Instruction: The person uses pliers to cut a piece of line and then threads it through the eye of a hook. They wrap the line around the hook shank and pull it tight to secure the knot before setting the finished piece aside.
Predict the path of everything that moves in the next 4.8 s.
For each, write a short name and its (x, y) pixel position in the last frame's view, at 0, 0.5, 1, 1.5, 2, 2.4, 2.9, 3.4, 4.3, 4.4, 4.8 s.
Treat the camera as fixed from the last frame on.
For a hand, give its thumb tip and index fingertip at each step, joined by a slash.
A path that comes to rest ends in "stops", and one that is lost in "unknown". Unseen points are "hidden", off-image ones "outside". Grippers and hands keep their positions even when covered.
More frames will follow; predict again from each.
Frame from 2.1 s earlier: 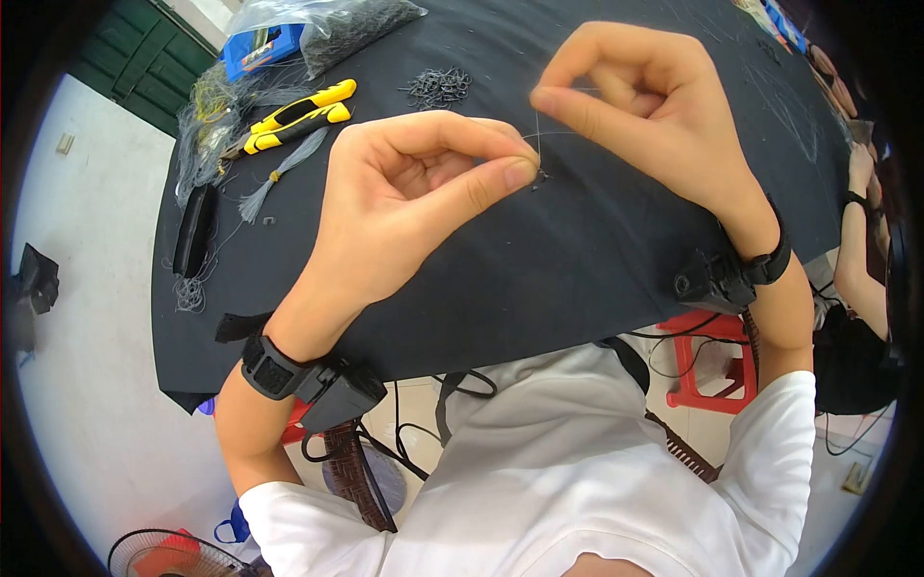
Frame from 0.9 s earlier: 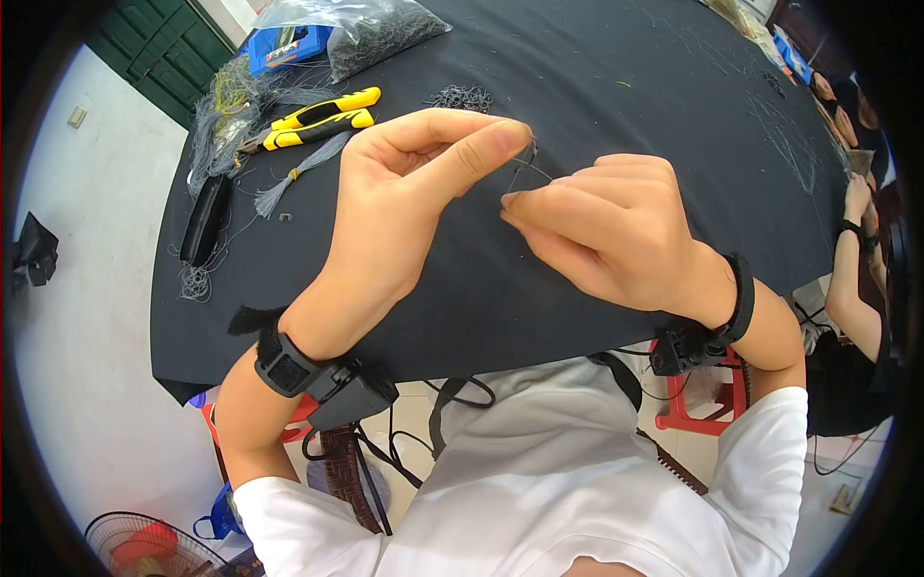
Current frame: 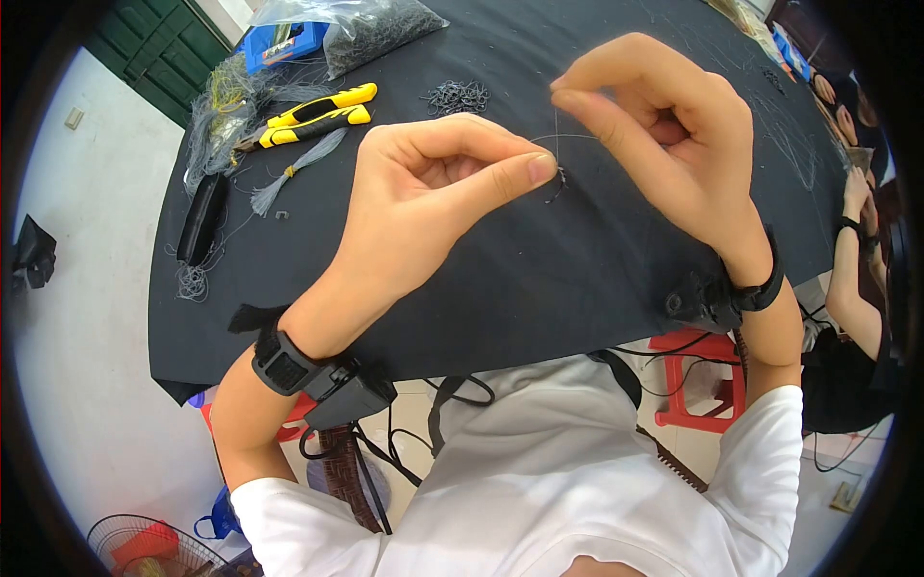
small dark fishing hook: (562, 179) (529, 132) (529, 140) (564, 176) (553, 155) (562, 172) (577, 192) (568, 176) (531, 132) (524, 124) (543, 150)
thin grey fishing line: (557, 136) (524, 130) (556, 131) (555, 136) (550, 138) (556, 135) (550, 147) (559, 143) (521, 149) (519, 148) (532, 143)
left hand: (530, 175)/(539, 163) (493, 125)/(506, 107) (508, 137)/(516, 125) (531, 168)/(544, 163) (518, 153)/(533, 146) (533, 164)/(542, 152) (548, 186)/(555, 174) (535, 178)/(548, 168) (496, 129)/(506, 107) (492, 124)/(499, 102) (515, 144)/(519, 126)
right hand: (578, 103)/(568, 90) (551, 156)/(559, 147) (569, 187)/(542, 168) (572, 103)/(570, 94) (567, 120)/(570, 109) (579, 114)/(571, 94) (558, 123)/(545, 106) (563, 103)/(565, 97) (538, 198)/(553, 192) (542, 203)/(545, 194) (572, 182)/(549, 152)

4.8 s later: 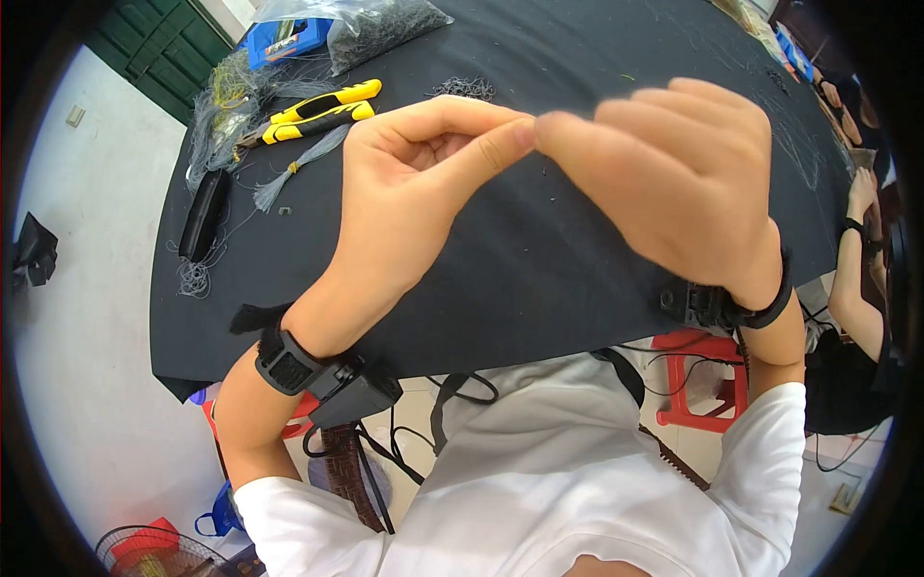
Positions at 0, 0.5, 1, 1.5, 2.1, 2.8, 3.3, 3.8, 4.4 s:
small dark fishing hook: (552, 145) (572, 176) (575, 178) (552, 139) (533, 135) (566, 157) (544, 132) (533, 129) (529, 127)
thin grey fishing line: (542, 138) (559, 133) (560, 137) (552, 130) (530, 147) (556, 130) (543, 125) (508, 158) (518, 139)
left hand: (525, 139)/(529, 121) (549, 170)/(553, 149) (542, 172)/(556, 165) (513, 136)/(535, 128) (506, 122)/(519, 112) (537, 156)/(547, 146) (510, 134)/(523, 115) (499, 120)/(515, 101) (510, 122)/(514, 111)
right hand: (582, 177)/(560, 147) (578, 112)/(566, 96) (576, 103)/(566, 92) (568, 139)/(584, 135) (553, 199)/(545, 187) (563, 90)/(566, 86) (556, 134)/(573, 143) (536, 164)/(543, 176) (562, 158)/(552, 152)

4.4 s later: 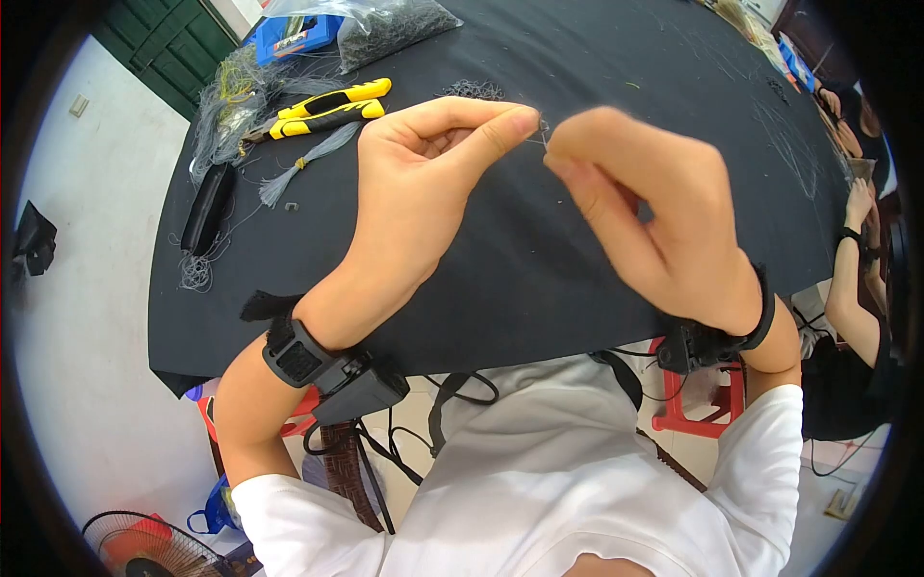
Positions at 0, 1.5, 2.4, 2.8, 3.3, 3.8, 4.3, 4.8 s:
small dark fishing hook: (544, 130) (591, 176) (565, 140) (532, 120) (576, 166) (575, 153) (541, 126) (527, 118)
thin grey fishing line: (534, 141) (579, 143) (563, 130) (529, 147) (569, 139) (574, 137) (525, 154) (543, 139)
left hand: (526, 124)/(529, 114) (562, 176)/(571, 165) (534, 138)/(542, 117) (514, 114)/(515, 99) (556, 162)/(561, 149) (547, 156)/(555, 140) (518, 117)/(523, 100) (501, 108)/(505, 93)
right hand: (577, 160)/(568, 154) (603, 116)/(590, 98) (568, 153)/(575, 163) (551, 184)/(560, 188) (585, 110)/(576, 102) (587, 107)/(598, 112) (548, 180)/(553, 181) (573, 141)/(560, 132)

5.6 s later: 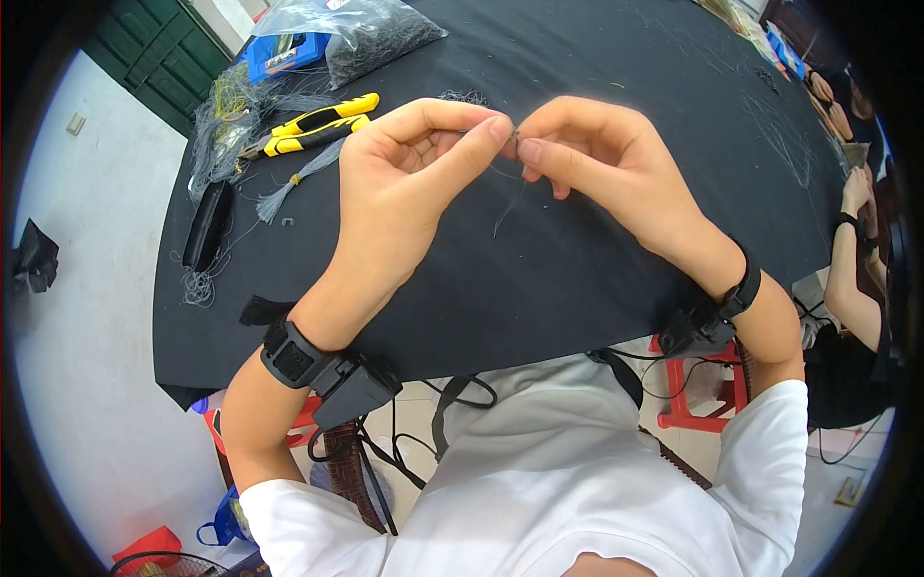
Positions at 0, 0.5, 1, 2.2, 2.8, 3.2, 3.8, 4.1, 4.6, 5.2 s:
small dark fishing hook: (515, 138) (509, 136) (511, 137) (530, 134) (543, 141) (638, 150) (718, 164) (733, 160) (688, 178) hidden
thin grey fishing line: (515, 188) (508, 183) (510, 196) (516, 211) (520, 132) (557, 121) (573, 101) (571, 92) (565, 143) (511, 112)
left hand: (495, 130)/(500, 114) (487, 125)/(491, 109) (490, 128)/(494, 111) (504, 139)/(506, 127) (473, 132)/(479, 119) (449, 106)/(445, 93) (398, 77)/(401, 72) (385, 73)/(386, 66) (411, 75)/(416, 64) (486, 130)/(490, 97)
right hand: (531, 149)/(516, 151) (533, 161)/(528, 153) (521, 183)/(513, 184) (551, 150)/(553, 135) (581, 157)/(580, 145) (664, 169)/(660, 154) (732, 174)/(736, 176) (747, 171)/(751, 173) (722, 151)/(715, 148) (530, 125)/(523, 102)

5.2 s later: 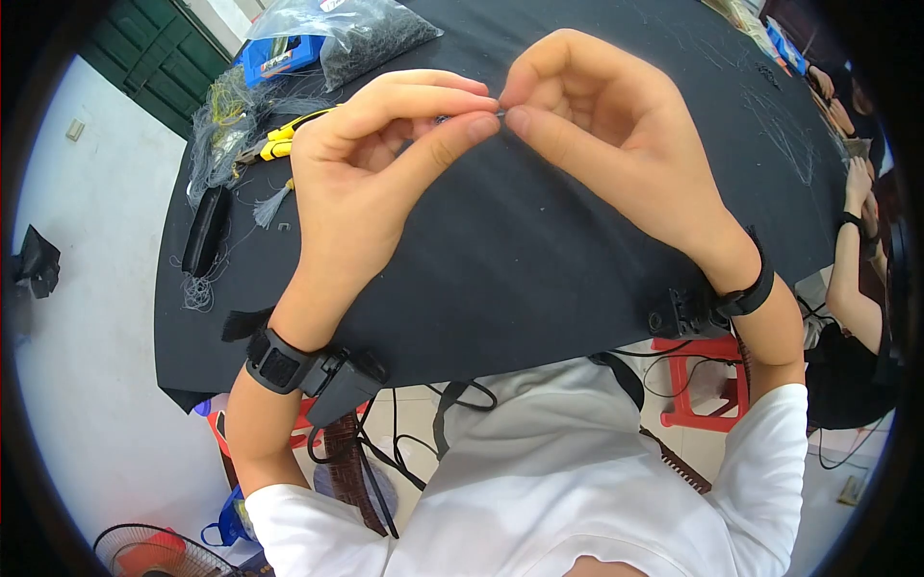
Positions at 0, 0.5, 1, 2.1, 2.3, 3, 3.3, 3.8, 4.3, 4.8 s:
thin grey fishing line: (501, 114) (502, 118) (509, 123) (581, 56) (697, 97) (809, 122) (804, 126) (791, 134) hidden hidden
left hand: (476, 134)/(480, 100) (474, 121)/(484, 103) (481, 128)/(491, 110) (454, 115)/(477, 119) (470, 129)/(493, 136) (451, 129)/(449, 165) (460, 100)/(460, 137) (460, 129)/(465, 157) (464, 150)/(489, 167) (463, 146)/(485, 168)
right hand: (521, 127)/(513, 104) (540, 130)/(523, 106) (543, 141)/(528, 120) (687, 47)/(678, 42) (754, 40)/(745, 34) (813, 58)/(812, 54) (819, 67)/(822, 70) (809, 101)/(811, 107) (760, 101)/(757, 96) (740, 91)/(751, 97)

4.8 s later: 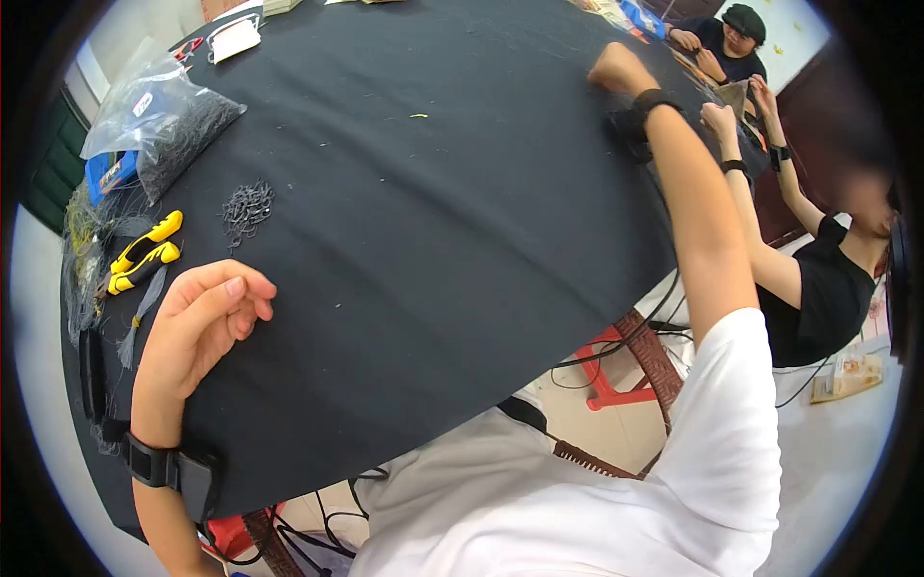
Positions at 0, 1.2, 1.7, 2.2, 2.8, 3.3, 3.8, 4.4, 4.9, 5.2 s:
thin grey fishing line: hidden hidden (262, 327) (265, 328) (266, 326) (282, 311) (285, 308) (285, 307) (266, 324) (258, 331)
left hand: (237, 278)/(267, 289) (82, 259)/(148, 181) (198, 271)/(257, 265) (231, 281)/(262, 290) (256, 302)/(278, 303) (244, 288)/(264, 291) (239, 283)/(259, 287) (235, 280)/(258, 285) (231, 278)/(254, 281) (230, 280)/(251, 282)

